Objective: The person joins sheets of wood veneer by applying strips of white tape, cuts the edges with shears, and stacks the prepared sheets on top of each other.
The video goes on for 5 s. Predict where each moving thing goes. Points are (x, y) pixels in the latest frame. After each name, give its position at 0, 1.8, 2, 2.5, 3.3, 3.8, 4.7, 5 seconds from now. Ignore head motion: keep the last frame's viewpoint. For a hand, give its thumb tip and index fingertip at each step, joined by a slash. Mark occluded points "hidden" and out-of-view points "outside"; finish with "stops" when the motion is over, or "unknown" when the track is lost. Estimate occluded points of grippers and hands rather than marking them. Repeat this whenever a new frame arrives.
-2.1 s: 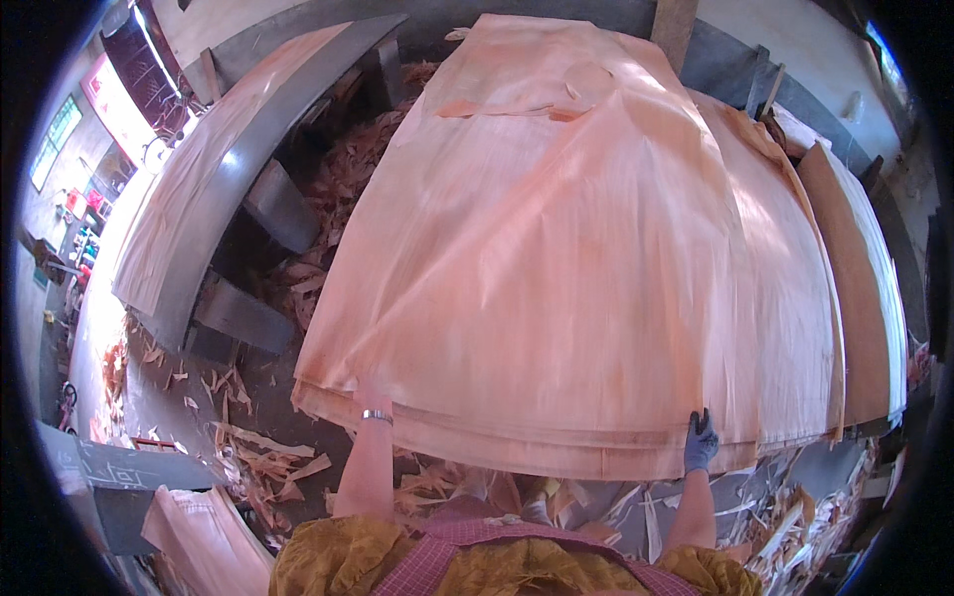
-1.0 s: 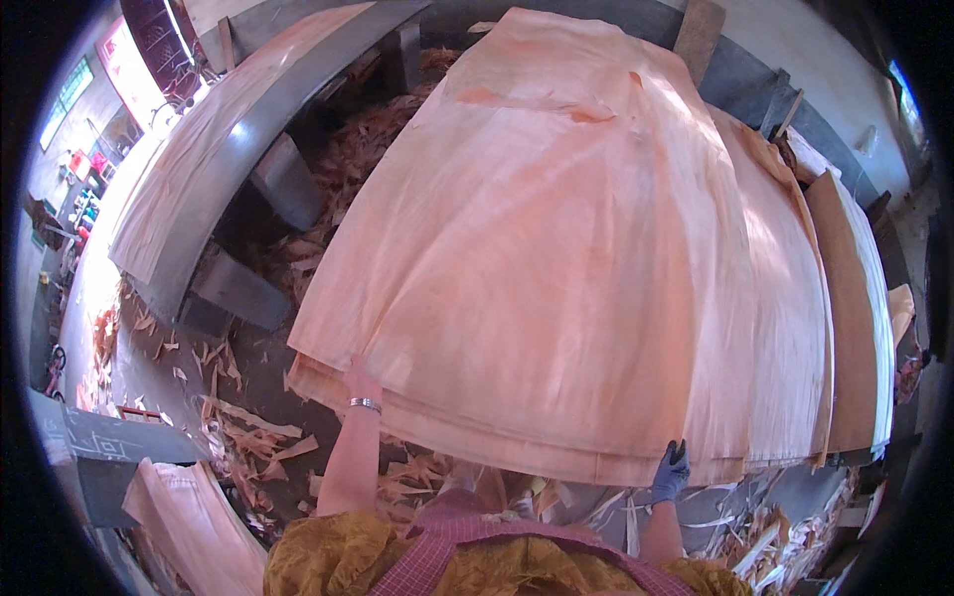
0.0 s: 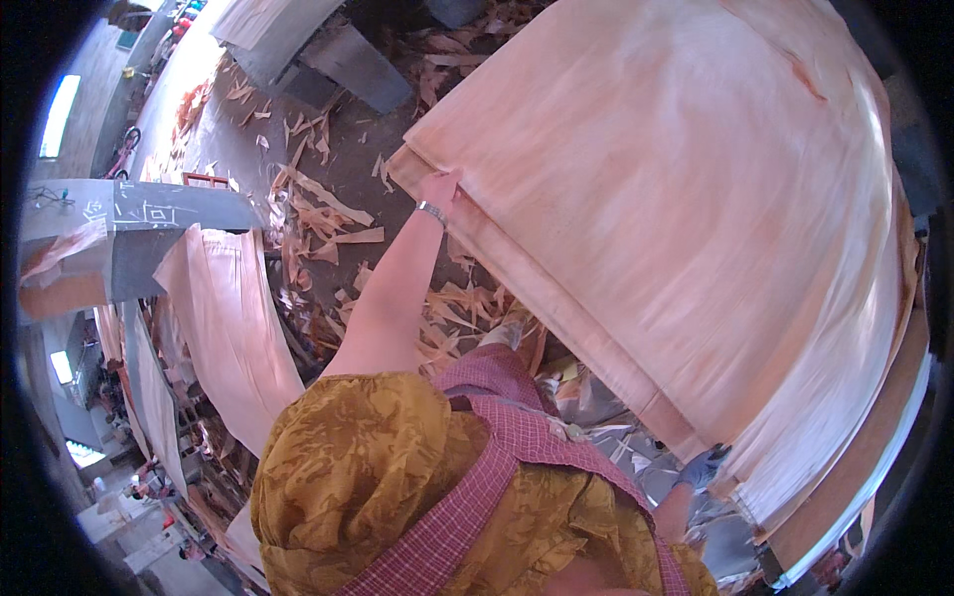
large veneer sheet: (671, 194) (759, 181) (772, 193) (781, 215) (792, 214) (769, 203) stops
bamboo stick: hidden hidden hidden hidden (817, 285) (818, 253) (783, 312) (790, 287)
left hand: (457, 172)/(453, 181) (592, 290)/(577, 240) (592, 289)/(581, 242) (580, 286)/(572, 228) (594, 294)/(580, 236) (585, 262)/(570, 221) (615, 291)/(608, 275) (605, 284)/(600, 267)
right hand: (720, 444)/(732, 444) (713, 462)/(704, 471) (715, 477)/(708, 486) (740, 489)/(739, 493) (693, 477)/(691, 481) (703, 452)/(698, 459) (635, 576)/(649, 573) (674, 528)/(667, 536)

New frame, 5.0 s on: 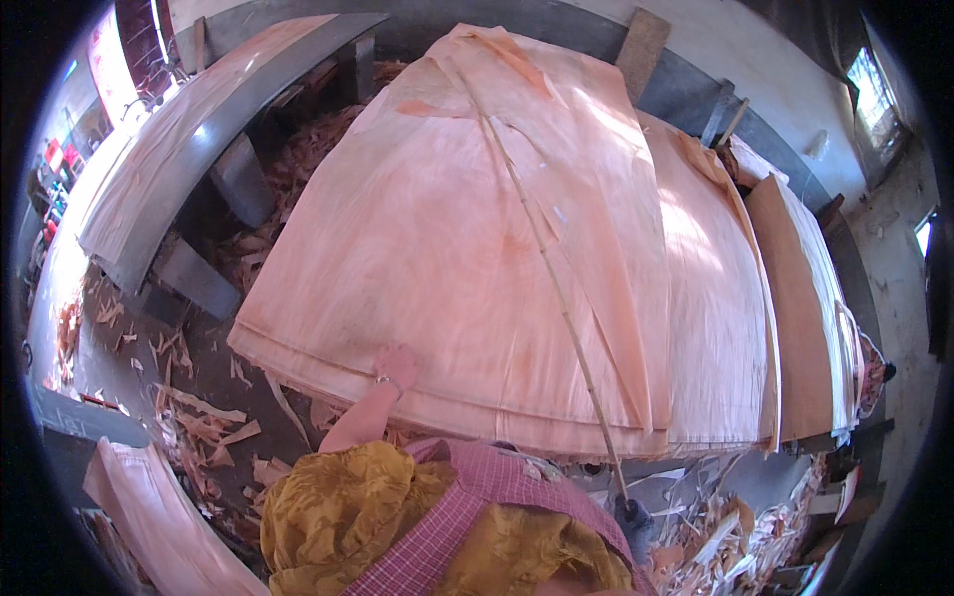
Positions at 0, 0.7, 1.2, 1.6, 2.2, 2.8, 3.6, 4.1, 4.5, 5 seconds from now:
large veneer sheet: (477, 235) (477, 235) (477, 235) (501, 229) (565, 221) (592, 224) (566, 229) (484, 220) stops
bamboo stick: (552, 276) (581, 294) (542, 276) (563, 232) (703, 255) (709, 263) (640, 248) (495, 295) (404, 210) (325, 178)
small orange veneer scrap: (429, 110) (429, 110) (429, 110) (429, 110) (429, 110) (429, 110) (429, 110) (475, 116) (387, 102) (315, 125)
left hand: (415, 365)/(407, 357) (423, 366)/(409, 356) (422, 366)/(411, 352) (459, 382)/(452, 368) (455, 398)/(447, 382) (446, 402)/(435, 385) (469, 399)/(456, 388) (466, 390)/(452, 386) (455, 392)/(451, 382) (331, 426)/(330, 411)
right hand: (621, 501)/(625, 513) (665, 584)/(670, 586) (591, 471)/(593, 485) (607, 395)/(607, 409) (726, 358)/(723, 371) (725, 363)/(720, 366) (628, 394)/(620, 406) (536, 438)/(538, 445) (479, 381)/(486, 397) (382, 343)/(385, 363)

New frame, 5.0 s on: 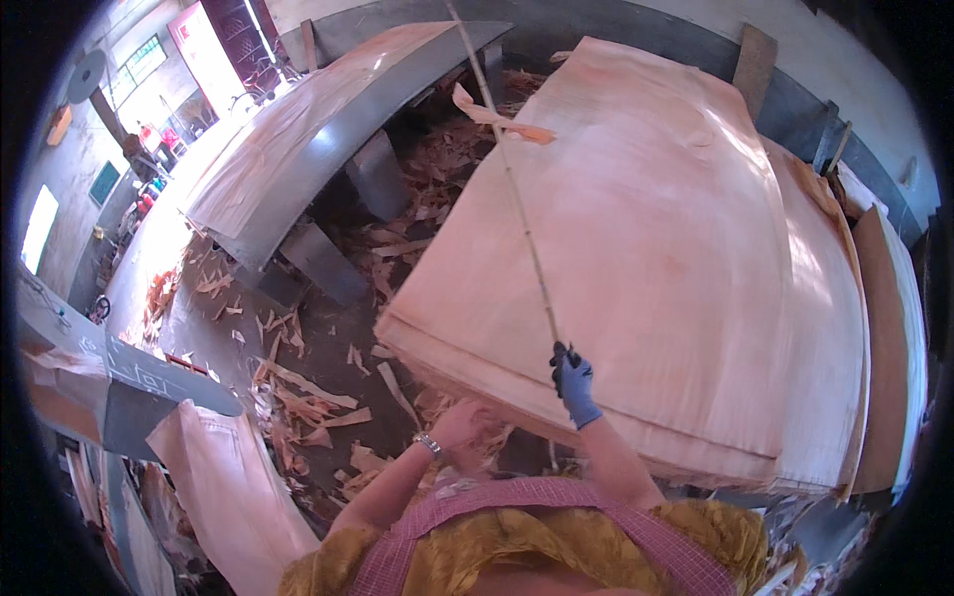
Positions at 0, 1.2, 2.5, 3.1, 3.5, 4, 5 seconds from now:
bamboo stick: (510, 176) (326, 137) (230, 167) (229, 234) (231, 226) (236, 272) (313, 284)
large veneer sheet with a hole: (291, 119) (291, 119) (291, 119) (218, 165) (217, 160) (215, 165) (267, 150)
veneer patch piece: hidden (235, 168) (218, 162) (193, 158) (214, 163) (200, 162) (268, 168)
left hand: (488, 425)/(488, 410) (237, 319)/(241, 314) (207, 227)/(209, 234) (197, 231)/(214, 226) (185, 218)/(195, 220) (182, 225)/(192, 225) (232, 229)/(231, 233)
right hand: (558, 346)/(556, 366) (319, 236)/(315, 246) (219, 195)/(228, 188) (194, 188)/(202, 182) (207, 207)/(208, 212) (218, 229)/(215, 235) (289, 280)/(289, 285)

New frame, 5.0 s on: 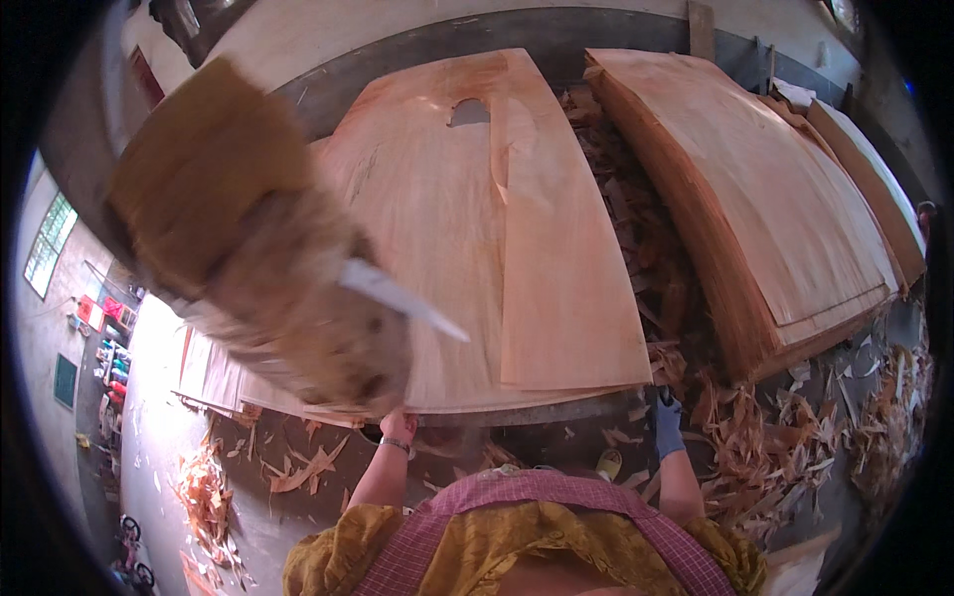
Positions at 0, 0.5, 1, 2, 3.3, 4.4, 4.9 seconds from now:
bamboo stick: (656, 380) (687, 383) (673, 387) (758, 197) (681, 85) hidden hidden
large veneer sheet with a hole: (440, 238) (480, 240) (478, 248) (348, 268) stops
veneer patch piece: (559, 253) (610, 216) (612, 212) (515, 175) stops
utility knife: hidden hidden hidden hidden (626, 103) (572, 100) (539, 84)
left hand: (397, 399)/(401, 407) (441, 401)/(444, 409) (500, 405)/(502, 414) (593, 333)/(581, 325) (586, 123)/(583, 124) (554, 91)/(552, 93) (554, 119)/(551, 118)
right hand: (654, 390)/(650, 398) (695, 406)/(694, 411) (679, 441)/(680, 451) (795, 306)/(800, 308) (622, 103)/(623, 106) (577, 102)/(571, 103) (544, 86)/(540, 89)

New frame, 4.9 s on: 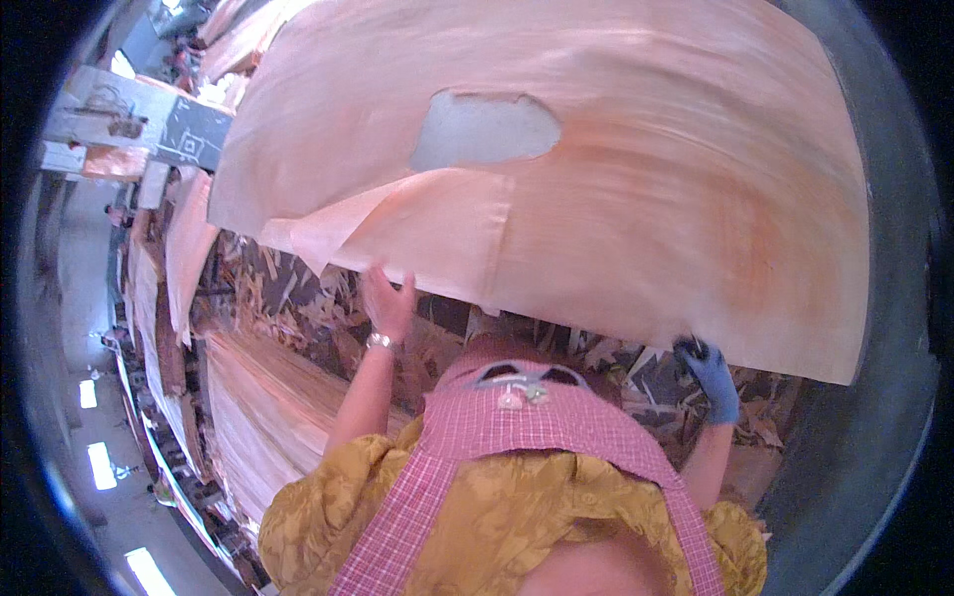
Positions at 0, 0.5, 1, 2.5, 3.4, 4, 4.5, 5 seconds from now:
veneer patch piece: (432, 231) (404, 225) (406, 154) (412, 136) (435, 133) (424, 125) (416, 138) (439, 131)
utility knife: (695, 347) (480, 190) (561, 101) (399, 114) (514, 209) (581, 150) (408, 116) (530, 100)
left hand: (407, 277)/(377, 261) (351, 239)/(342, 210) (342, 126)/(343, 126) (387, 120)/(385, 109) (408, 124)/(384, 109) (407, 125)/(382, 108) (413, 131)/(390, 108) (480, 122)/(473, 94)
right hand: (675, 355)/(681, 343) (479, 191)/(487, 181) (559, 106)/(566, 99) (404, 121)/(410, 112) (523, 212)/(526, 208) (580, 156)/(581, 151) (414, 114)/(412, 112) (544, 101)/(545, 99)

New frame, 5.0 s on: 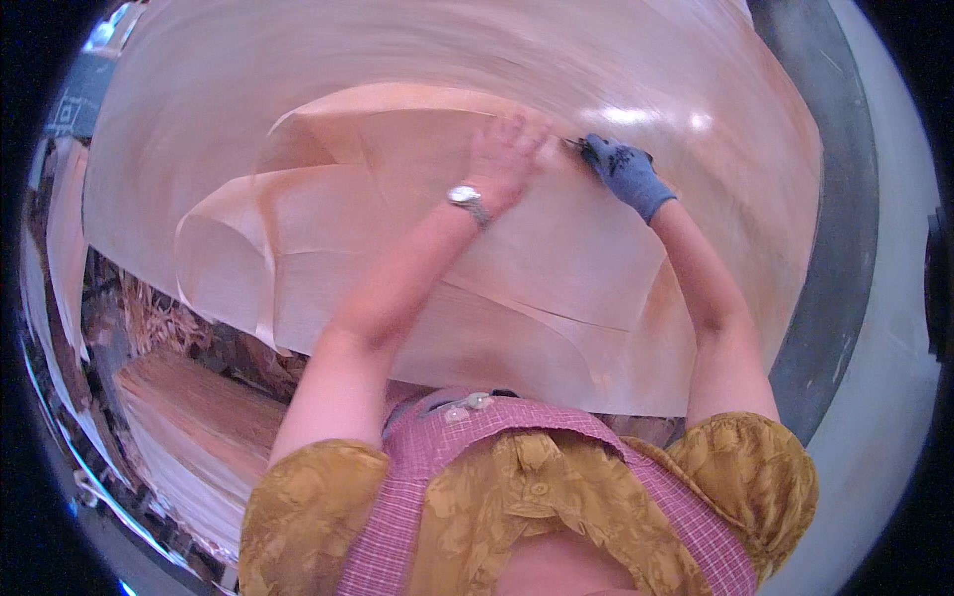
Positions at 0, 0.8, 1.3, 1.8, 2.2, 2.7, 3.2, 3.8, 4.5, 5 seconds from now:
veneer patch piece: (492, 209) (569, 225) (569, 225) (569, 225) (569, 225) (546, 209) (519, 202) (524, 211) (526, 204) (508, 218)
utility knife: (581, 146) (635, 283) (627, 298) (617, 319) (657, 359) (589, 279) (601, 283) (596, 278) (624, 277) (501, 253)
long curled veneer offcut: hidden (280, 198) (280, 198) (280, 198) (280, 198) (280, 198) (280, 198) (233, 172) (209, 93) (214, 121)
short veneer offcut: hidden hidden hidden hidden hidden (599, 118) (189, 101) (187, 128) outside hidden
left hand: (516, 165)/(517, 119) (634, 250)/(653, 221) (633, 265)/(654, 240) (626, 295)/(652, 277) (631, 289)/(658, 264) (523, 49)/(516, 37) (216, 138)/(220, 134) (130, 149)/(131, 147) (232, 1)/outside (226, 233)/(221, 228)
right hand: (602, 159)/(600, 152) (636, 293)/(642, 290) (626, 314)/(633, 306) (610, 345)/(622, 335) (635, 358)/(641, 345) (585, 289)/(594, 284) (594, 291)/(607, 282) (583, 280)/(593, 275) (621, 281)/(630, 287) (483, 270)/(482, 255)

